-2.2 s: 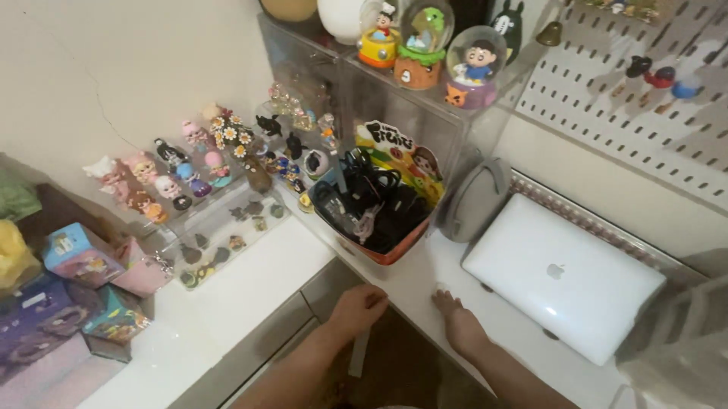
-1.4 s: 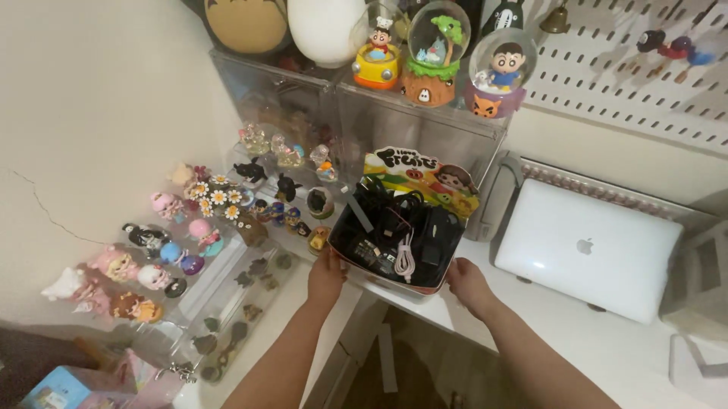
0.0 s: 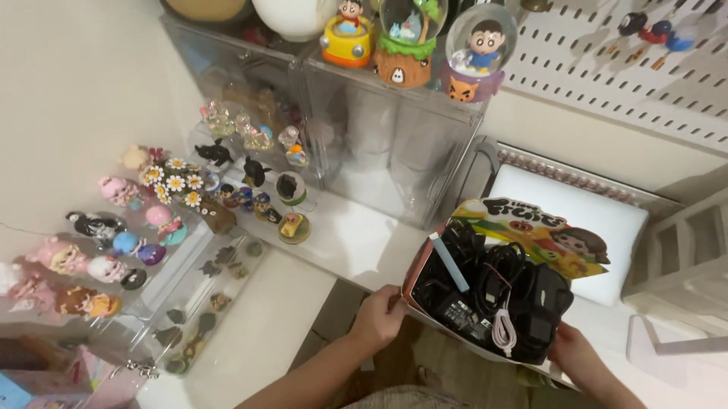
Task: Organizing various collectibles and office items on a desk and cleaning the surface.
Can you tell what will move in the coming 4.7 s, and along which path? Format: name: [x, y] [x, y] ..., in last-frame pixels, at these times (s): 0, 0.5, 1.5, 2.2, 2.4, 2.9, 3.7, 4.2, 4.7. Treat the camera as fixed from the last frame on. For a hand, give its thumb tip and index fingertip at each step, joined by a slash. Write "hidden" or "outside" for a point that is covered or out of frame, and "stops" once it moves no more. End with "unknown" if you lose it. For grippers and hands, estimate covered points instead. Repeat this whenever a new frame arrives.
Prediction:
colorful cardboard box of cables: [491, 290] [498, 294] [486, 252] [476, 241] [479, 243] [480, 257] [483, 268] [481, 287] [486, 281]
white cleaning wipe: hidden [577, 229] [374, 258] [379, 226] [381, 212] [340, 233] [331, 243] [374, 261] [372, 229]
left hand: [404, 301]/[405, 296] [404, 309]/[396, 292] [368, 241]/[350, 217] [392, 225]/[367, 201] [398, 242]/[392, 215] [358, 238]/[337, 210] [344, 254]/[329, 227] [391, 294]/[395, 271] [386, 240]/[367, 215]
right hand: [542, 334]/[532, 325] [586, 249]/[596, 238] [416, 268]/[403, 247] [430, 266]/[418, 254] [427, 271]/[417, 258] [439, 292]/[428, 280] [451, 296]/[439, 283] [445, 297]/[430, 281] [469, 301]/[456, 286]

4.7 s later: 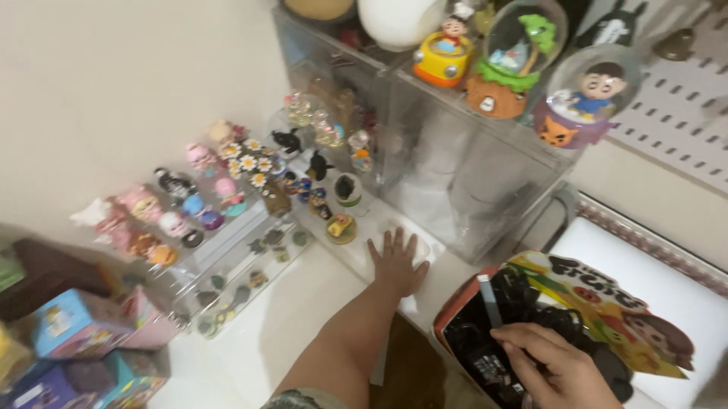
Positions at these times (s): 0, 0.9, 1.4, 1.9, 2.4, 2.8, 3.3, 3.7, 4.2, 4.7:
colorful cardboard box of cables: [537, 335] [548, 332] [550, 331] [544, 329] [528, 330] [511, 336] [501, 387] outside outside outside
white cleaning wipe: [416, 250] [365, 253] [405, 270] [446, 263] [354, 263] [323, 260] [267, 331] outside [275, 346] outside
left hand: [428, 265]/[414, 235] [373, 269]/[358, 243] [418, 314]/[419, 273] [450, 285]/[448, 254] [366, 290]/[352, 261] [347, 274]/[316, 253] [287, 348]/[261, 322] outside [308, 356]/[272, 337] outside
right hand: [510, 352]/[498, 332] [519, 358]/[507, 335] [519, 351]/[509, 333] [533, 364]/[520, 343] [507, 351]/[499, 332] [492, 347]/[483, 329] [462, 371]/[455, 357] [418, 401]/[405, 379] [434, 399]/[422, 373] [420, 402]/[408, 379]

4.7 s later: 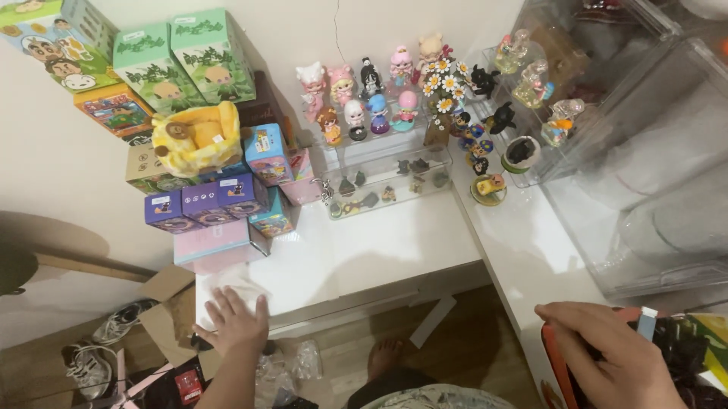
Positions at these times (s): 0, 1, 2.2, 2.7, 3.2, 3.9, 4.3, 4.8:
colorful cardboard box of cables: [654, 361] outside outside outside outside outside outside [720, 355]
white cleaning wipe: [231, 285] [491, 212] [528, 201] [607, 208] outside outside outside outside
left hand: [261, 298]/[225, 286] [491, 218]/[491, 212] [531, 226]/[543, 202] [558, 286]/[582, 284] outside outside/[717, 255] [663, 268]/[632, 290] [624, 255]/[641, 298]
right hand: [553, 331]/[546, 310] [675, 351]/[668, 329] outside outside outside outside outside outside/[718, 374]

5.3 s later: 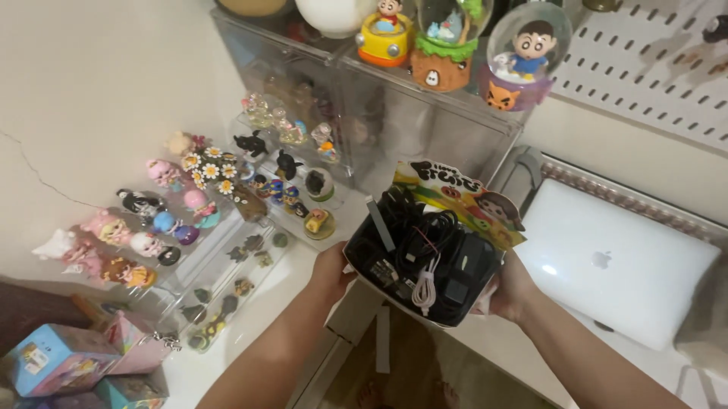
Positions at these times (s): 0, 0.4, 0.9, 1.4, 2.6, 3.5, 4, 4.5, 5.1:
colorful cardboard box of cables: [430, 250] [401, 226] [404, 223] [389, 239] stops
white cleaning wipe: [487, 298] [457, 273] [466, 278] [438, 232] [417, 251] [487, 258] [451, 262] hidden hidden
coiled black cable with gray strap: [395, 212] [395, 212] [395, 212] [370, 189] [341, 252] [343, 217] [352, 221] stops
thin black cable tie: hidden hidden hidden hidden [432, 191] [436, 227] [425, 230] [426, 265] [425, 272]
left hand: [352, 244]/[358, 246] [324, 231]/[338, 231] [323, 233]/[327, 243] [363, 187]/[346, 185] [307, 194]/[305, 195] [296, 208]/[297, 209] [356, 245]/[361, 229] [387, 301]/[371, 306] [395, 289]/[382, 290]
right hand: [496, 233]/[456, 249] [455, 236]/[437, 238] [465, 233]/[446, 243] [440, 243]/[436, 222] [411, 218]/[401, 222] [489, 212]/[465, 225] [448, 240]/[438, 229] [452, 261]/[449, 259] [458, 259]/[459, 266]

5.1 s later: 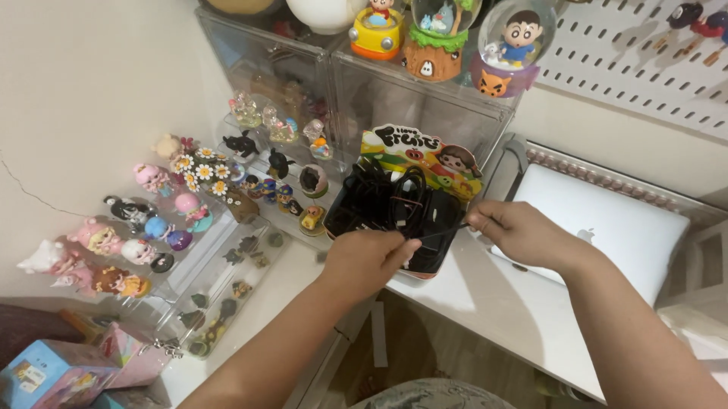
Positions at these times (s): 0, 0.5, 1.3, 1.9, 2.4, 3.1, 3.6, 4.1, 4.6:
white cleaning wipe: hidden [424, 221] hidden hidden hidden [456, 210] [476, 217] [524, 339] outside
coiled black cable with gray strap: [369, 184] [369, 184] [358, 210] [311, 224] [344, 173] [417, 178] [414, 187] [410, 209] [402, 269]
left hand: [414, 249]/[400, 252] [351, 230]/[349, 254] [355, 184]/[365, 195] [312, 211]/[323, 215] [347, 159]/[360, 156] [405, 185]/[439, 161] [413, 185]/[434, 155] [381, 207]/[385, 184] [443, 395]/[452, 367]
right hand: [471, 219]/[470, 227] [417, 198]/[420, 189] [375, 226]/[375, 192] [384, 192]/[392, 166] [396, 189]/[399, 169] [467, 193]/[455, 169] [487, 214]/[485, 200] [519, 329]/[518, 318] [465, 370]/[450, 380]

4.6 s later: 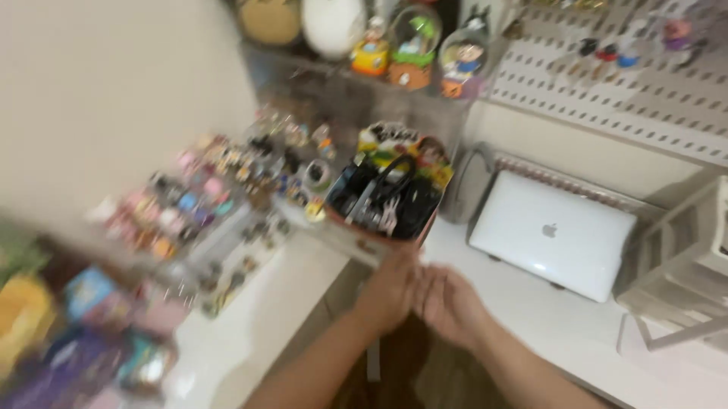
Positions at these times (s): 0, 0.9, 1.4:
white cleaning wipe: [370, 380] outside hidden
left hand: [414, 276]/[420, 257] outside outside
right hand: [432, 267]/[420, 272] outside outside/[247, 396]

